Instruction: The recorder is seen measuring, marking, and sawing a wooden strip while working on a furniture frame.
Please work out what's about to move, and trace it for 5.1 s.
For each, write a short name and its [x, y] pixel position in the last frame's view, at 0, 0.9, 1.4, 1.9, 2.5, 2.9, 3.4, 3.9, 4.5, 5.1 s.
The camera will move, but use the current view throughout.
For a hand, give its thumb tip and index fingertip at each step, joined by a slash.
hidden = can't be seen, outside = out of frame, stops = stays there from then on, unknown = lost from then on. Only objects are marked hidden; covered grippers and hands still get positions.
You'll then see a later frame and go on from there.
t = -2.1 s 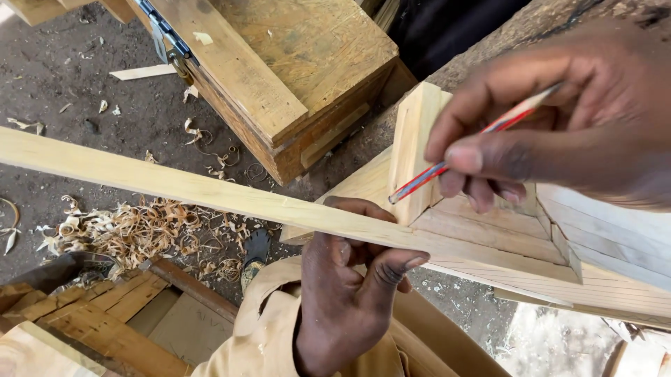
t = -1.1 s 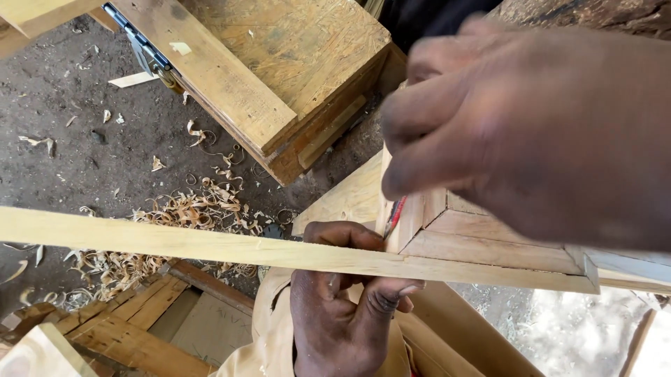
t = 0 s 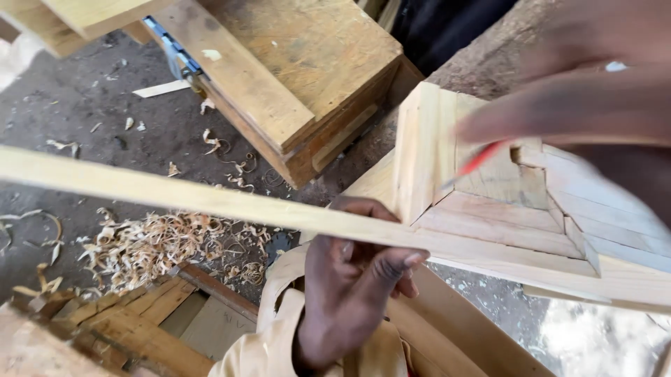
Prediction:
long thin wooden strip: [252, 208] outside outside outside outside outside outside outside outside outside
red striped pencil: [482, 157] outside outside outside outside outside outside outside outside outside
left hand: [407, 248]/[383, 224] outside outside outside outside outside outside outside outside outside
right hand: [513, 191]/[452, 203] outside outside outside outside outside outside outside outside outside

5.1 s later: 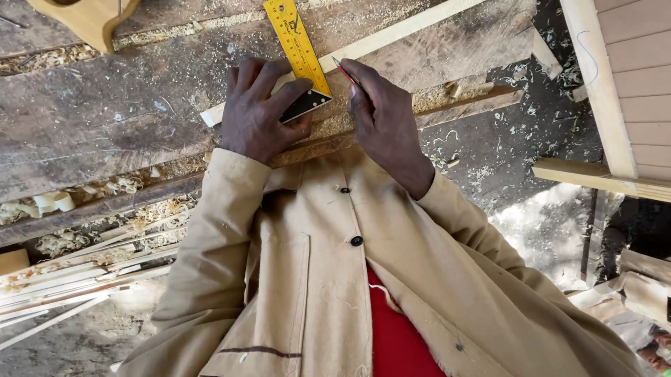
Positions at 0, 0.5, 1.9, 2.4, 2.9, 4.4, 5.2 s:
long thin wooden strip: [356, 49] [352, 54] [370, 56] [355, 62] [353, 63] [357, 61] [319, 72]
red striped pencil: [349, 78] hidden [355, 76] [364, 82] [366, 79] [361, 91] outside
yellow and black try square: [301, 59] [298, 60] [319, 63] [321, 66] [323, 65] [322, 61] outside
left hand: [301, 112]/[305, 83] [300, 112]/[300, 84] [304, 111]/[310, 79] [315, 104]/[317, 83] [315, 103]/[316, 82] [307, 95]/[313, 81] [268, 97]/[269, 76]
right hand: [352, 85]/[343, 63] [347, 92]/[332, 74] [346, 124]/[349, 85] [344, 124]/[352, 83] [344, 123]/[352, 81] [353, 84]/[350, 80] outside

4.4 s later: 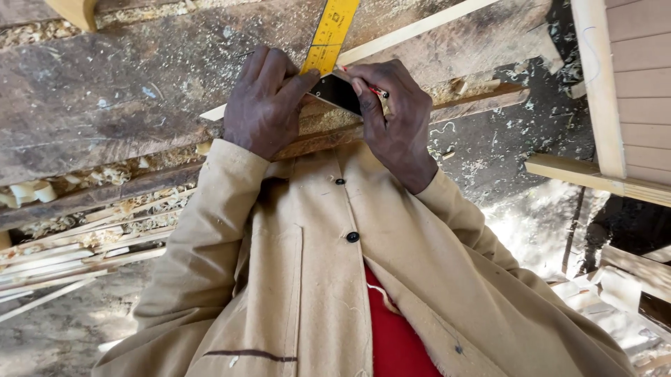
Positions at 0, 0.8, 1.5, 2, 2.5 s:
long thin wooden strip: [362, 51] [311, 62] [356, 46] [386, 49] [355, 72]
red striped pencil: [365, 86] outside outside stops
yellow and black try square: [325, 50] outside outside stops
hand saw with wooden handle: [73, 8] [73, 8] outside [440, 117] [383, 273]
left hand: [307, 87]/[315, 73] [265, 87]/[267, 65] [300, 104]/[290, 80] [292, 97]/[286, 90] [300, 115]/[299, 102]
right hand: [358, 80]/[354, 74] outside outside [416, 219]/[443, 192] [361, 334]/[378, 301]

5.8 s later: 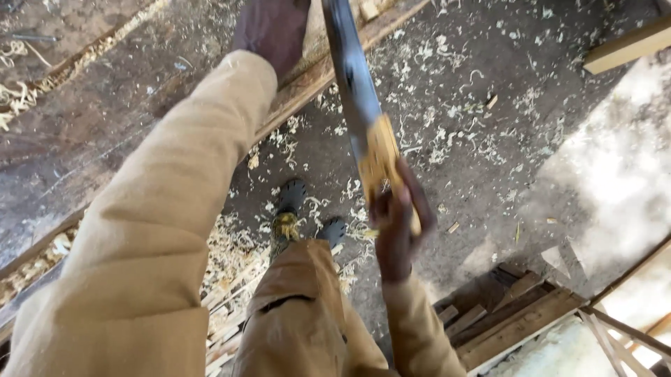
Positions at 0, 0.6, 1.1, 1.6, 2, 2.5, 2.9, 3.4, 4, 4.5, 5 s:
long thin wooden strip: [316, 19] hidden hidden hidden outside [318, 8] outside outside outside outside outside
hand saw with wooden handle: [365, 110] [367, 97] [364, 88] [354, 125] [349, 94] [345, 65] [355, 131] [361, 160] [341, 90] [348, 115] [364, 152]
right hand: [406, 188]/[395, 162] [407, 194]/[396, 167] [397, 182]/[387, 156] [393, 210]/[387, 181] [377, 183]/[377, 152] [378, 172]/[370, 148] [382, 207]/[376, 181] [390, 228]/[383, 204] [374, 177]/[370, 150] [374, 201]/[371, 175] [390, 220]/[382, 194]

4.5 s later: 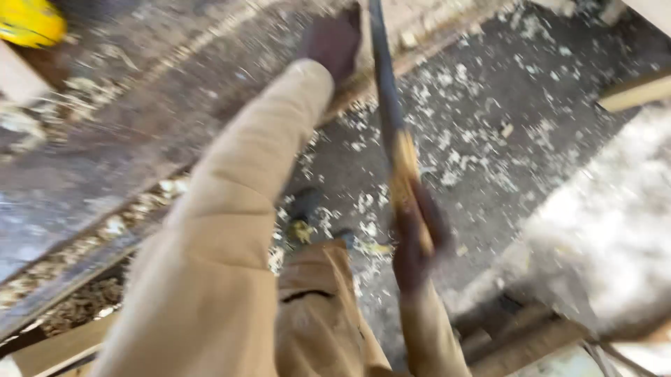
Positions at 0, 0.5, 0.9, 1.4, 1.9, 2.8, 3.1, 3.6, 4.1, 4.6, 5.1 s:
long thin wooden strip: [365, 16] [370, 12] [364, 16] [363, 25] outside outside outside outside outside outside [367, 10]
hand saw with wooden handle: [395, 126] [406, 160] [397, 144] [400, 140] [405, 111] [396, 60] [397, 123] [400, 136] [405, 153] [406, 158] [405, 175]
left hand: [337, 46]/[345, 13] [340, 42]/[343, 12] [341, 48]/[345, 10] [346, 54]/[347, 24] [345, 33]/outside [353, 23]/[352, 1] [339, 32]/[341, 1] [341, 31]/[342, 5] [345, 29]/[347, 14] [345, 39]/[348, 11] [343, 28]/[343, 13]
right hand: [412, 203]/[410, 180] [425, 222]/[418, 198] [417, 216]/[415, 193] [418, 215]/[419, 192] [423, 192]/[420, 170] [419, 147]/[415, 126] [422, 191]/[416, 170] [407, 162]/[405, 140] [418, 192]/[416, 175] [426, 214]/[424, 194] [422, 223]/[421, 206]

